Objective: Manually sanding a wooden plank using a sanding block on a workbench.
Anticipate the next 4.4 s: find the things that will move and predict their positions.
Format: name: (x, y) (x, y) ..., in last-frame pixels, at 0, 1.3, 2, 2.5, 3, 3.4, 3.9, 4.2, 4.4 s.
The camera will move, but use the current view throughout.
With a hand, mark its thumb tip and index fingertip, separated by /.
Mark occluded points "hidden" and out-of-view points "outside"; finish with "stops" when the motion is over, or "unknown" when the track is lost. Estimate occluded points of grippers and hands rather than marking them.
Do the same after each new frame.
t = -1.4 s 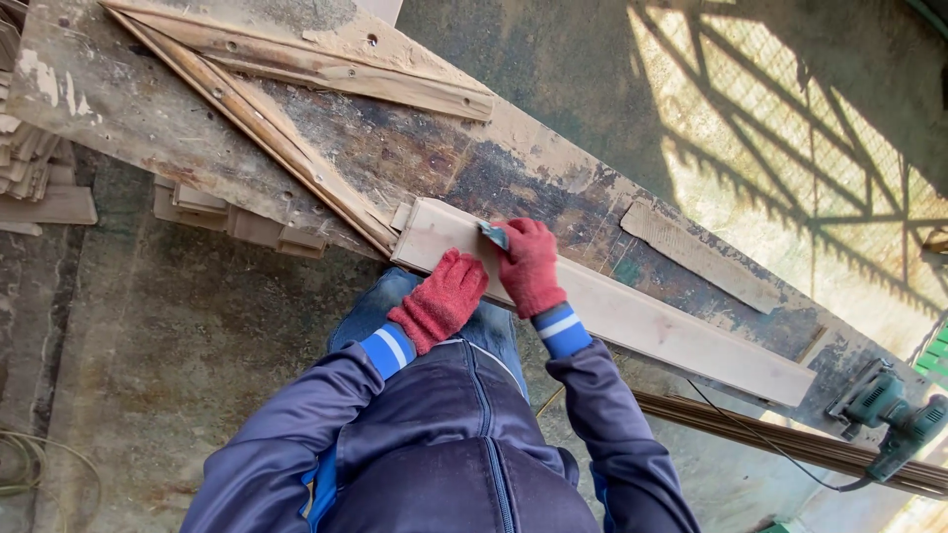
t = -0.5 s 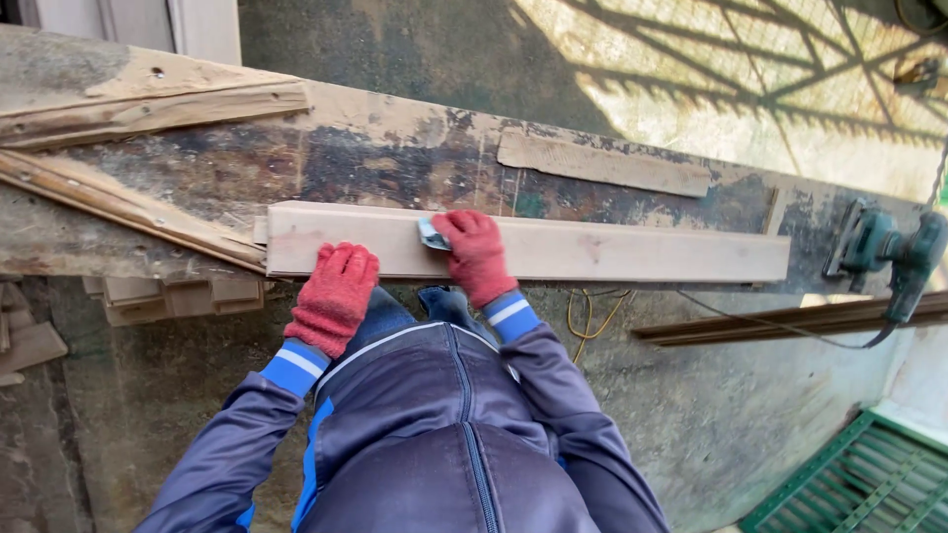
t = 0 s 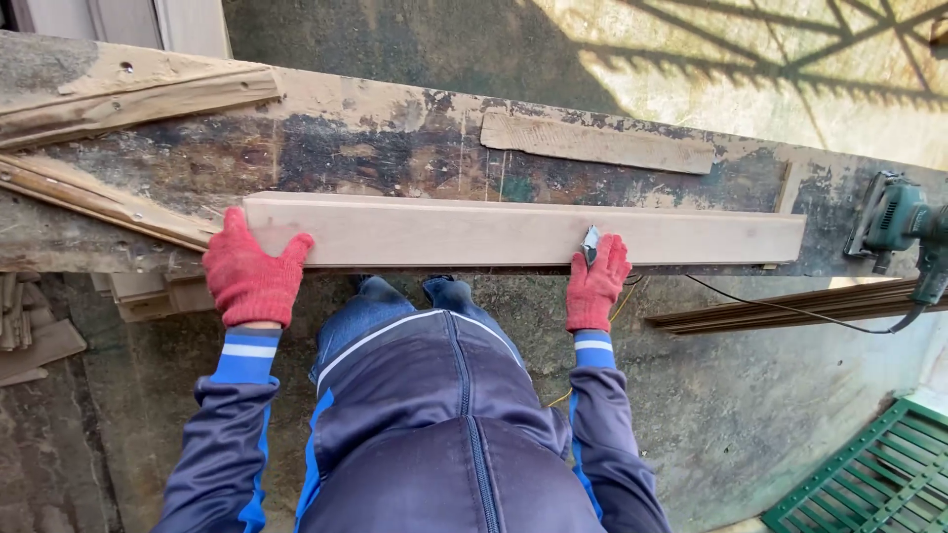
pale wooden plank with a knot: (526, 234) (552, 238) (544, 238) (537, 239) (545, 235) (550, 232) (566, 227) (547, 238) (544, 250)
folded blue-grey sandpaper: (591, 244) (636, 230) (782, 229) (839, 252) stops
left hand: (310, 236)/(238, 208) (390, 288)/(374, 194) (360, 282)/(365, 184) (371, 270)/(345, 200) unknown
right hand: (573, 250)/(605, 235) (639, 251)/(643, 224) (789, 258)/(794, 228) (856, 247)/(860, 257) (668, 268)/(655, 274) (622, 262)/(622, 268) (614, 245)/(601, 246) (604, 260)/(593, 256) (589, 274)/(583, 276)

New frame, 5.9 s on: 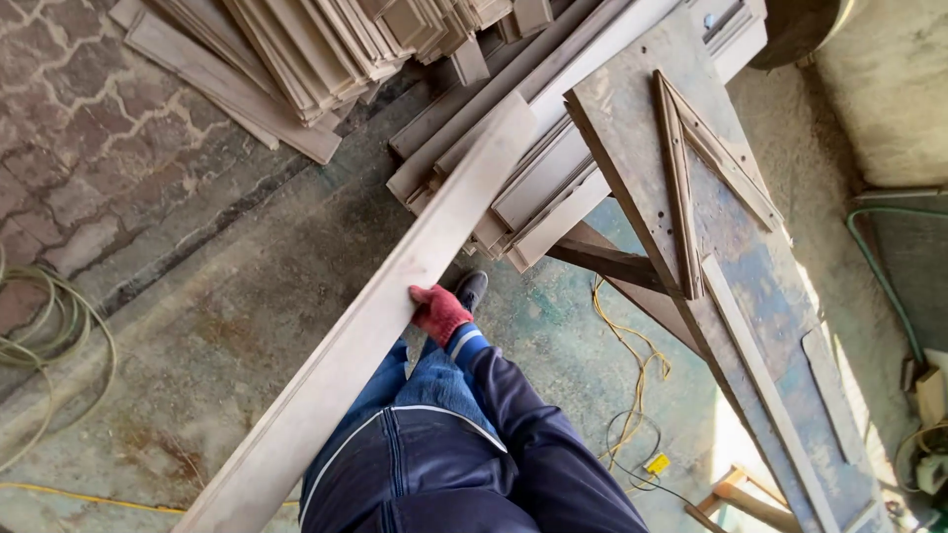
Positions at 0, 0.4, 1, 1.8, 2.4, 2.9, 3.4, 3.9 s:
pale wooden plank with a knot: (388, 306) (418, 264) (493, 170) (487, 172) hidden hidden hidden hidden
right hand: (410, 283)/(414, 279) (458, 236)/(456, 244) (594, 299)/(591, 298) (604, 341)/(598, 339) (580, 411)/(577, 407) (513, 509)/(510, 512) outside outside

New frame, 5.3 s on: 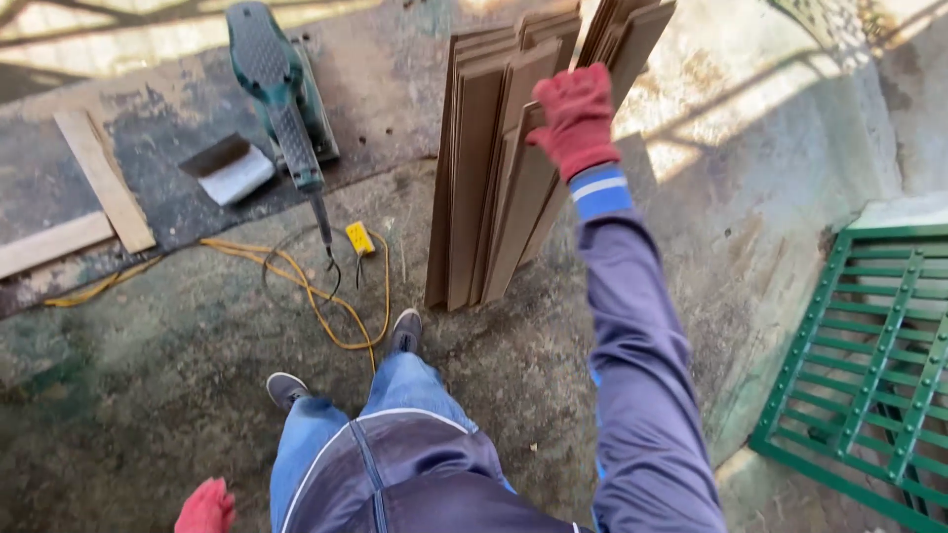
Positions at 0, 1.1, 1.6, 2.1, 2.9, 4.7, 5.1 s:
whitish wooden plank: (521, 200) outside (124, 340) outside outside outside outside
folded blue-grey sandpaper: (228, 169) (228, 169) (228, 169) (228, 169) (228, 169) hidden outside
left hand: (213, 477)/(211, 473) outside/(227, 522) outside outside outside outside outside
right hand: (535, 137)/(550, 92) outside (362, 263)/(381, 245) unknown

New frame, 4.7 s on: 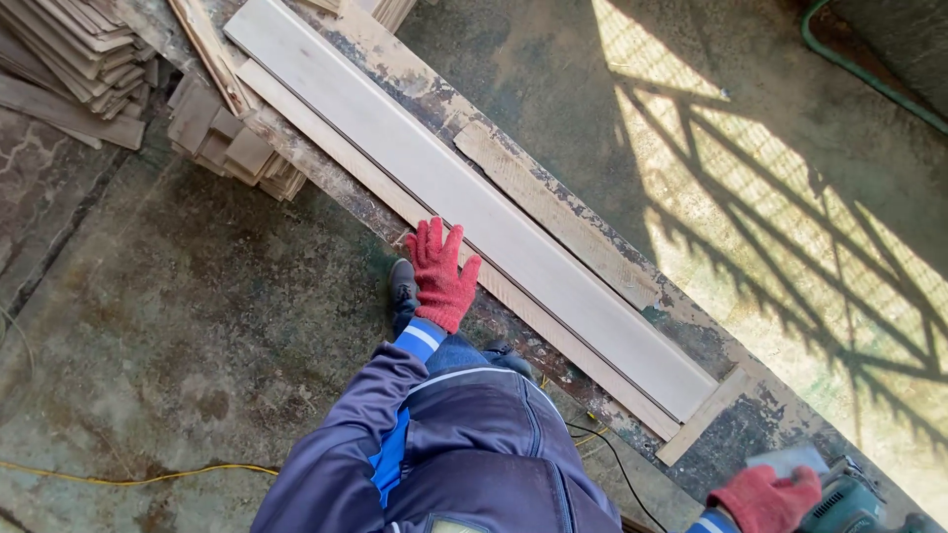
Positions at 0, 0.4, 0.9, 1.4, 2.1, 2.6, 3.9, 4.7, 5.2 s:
whitish wooden plank: (474, 210) (474, 210) (474, 210) (474, 210) (457, 224) (458, 221) (463, 228) (479, 244) (465, 236)
folded blue-grey sandpaper: hidden (501, 255) (368, 216) (394, 197) (283, 62) (302, 68) (421, 176) (376, 143) (307, 68)
left hand: (479, 259)/(461, 228) (418, 246)/(421, 225) (364, 227)/(368, 219) (367, 230)/(376, 219) (264, 4)/outside (264, 1)/outside (273, 12)/outside (275, 12)/outside (271, 7)/outside

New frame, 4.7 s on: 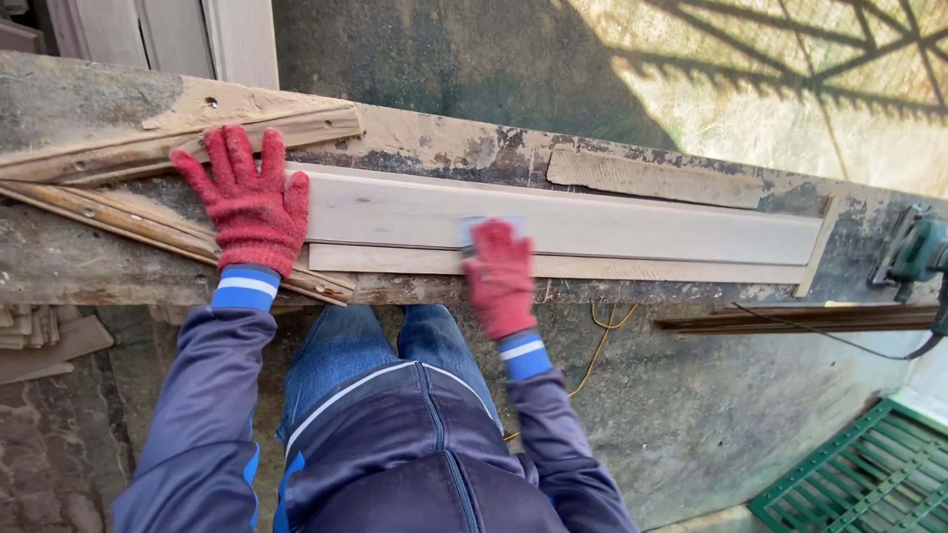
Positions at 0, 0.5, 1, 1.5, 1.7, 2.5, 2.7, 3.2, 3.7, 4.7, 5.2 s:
whitish wooden plank: (555, 227) (539, 227) (531, 225) (561, 232) (544, 227) (508, 216) (472, 207) (464, 231) (458, 248) (450, 274) (416, 291)
folded blue-grey sandpaper: (483, 232) (384, 215) (381, 215) (532, 214) (446, 224) (406, 204) (488, 223) (281, 200) (291, 203) (223, 221) (239, 218)
left hand: (305, 180)/(275, 136) (302, 179)/(270, 133) (304, 174)/(273, 125) (307, 175)/(276, 127) (306, 174)/(274, 125) (275, 192)/(222, 168) (286, 225)/(260, 214) (245, 208)/(255, 227) (237, 218)/(226, 221) (233, 227)/(230, 240) (328, 295)/(322, 295)
right hand: (470, 262)/(481, 227) (376, 254)/(386, 206) (383, 250)/(393, 206) (502, 235)/(524, 206) (438, 260)/(441, 218) (408, 272)/(390, 216) (492, 279)/(474, 233) (328, 272)/(282, 225) (329, 268)/(294, 221) (273, 282)/(230, 236) (277, 261)/(232, 234)

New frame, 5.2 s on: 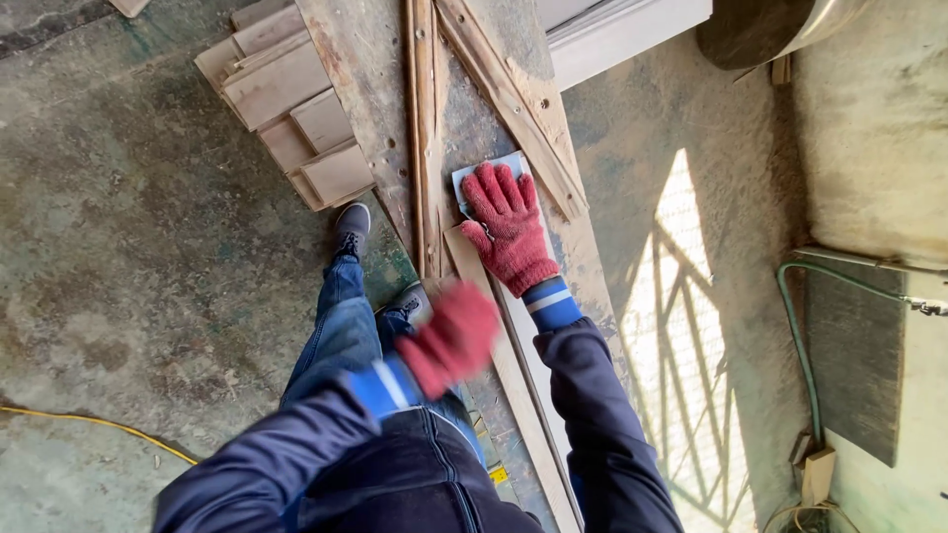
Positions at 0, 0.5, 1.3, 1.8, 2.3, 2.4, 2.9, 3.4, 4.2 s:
whitish wooden plank: (536, 367) (550, 391) (537, 396) (539, 400) (543, 394) (532, 377) (521, 362) (547, 333) (548, 358)
folded blue-grey sandpaper: (483, 181) (497, 218) (486, 222) (479, 188) (506, 231) (493, 161) (499, 161) (463, 176) (585, 387)
left hand: (471, 290)/(474, 287) (537, 353)/(539, 353) (548, 351)/(564, 314) (554, 350)/(567, 322) (530, 417)/(552, 369) (526, 420)/(547, 373) (522, 418)/(542, 370) (518, 412)/(527, 369) (471, 198)/(472, 188)
right hand: (457, 224)/(463, 178) (470, 270)/(480, 218) (449, 269)/(465, 220) (442, 244)/(460, 192) (467, 276)/(486, 227) (449, 215)/(474, 162) (461, 201)/(485, 154) (430, 217)/(446, 172) (544, 401)/(578, 380)

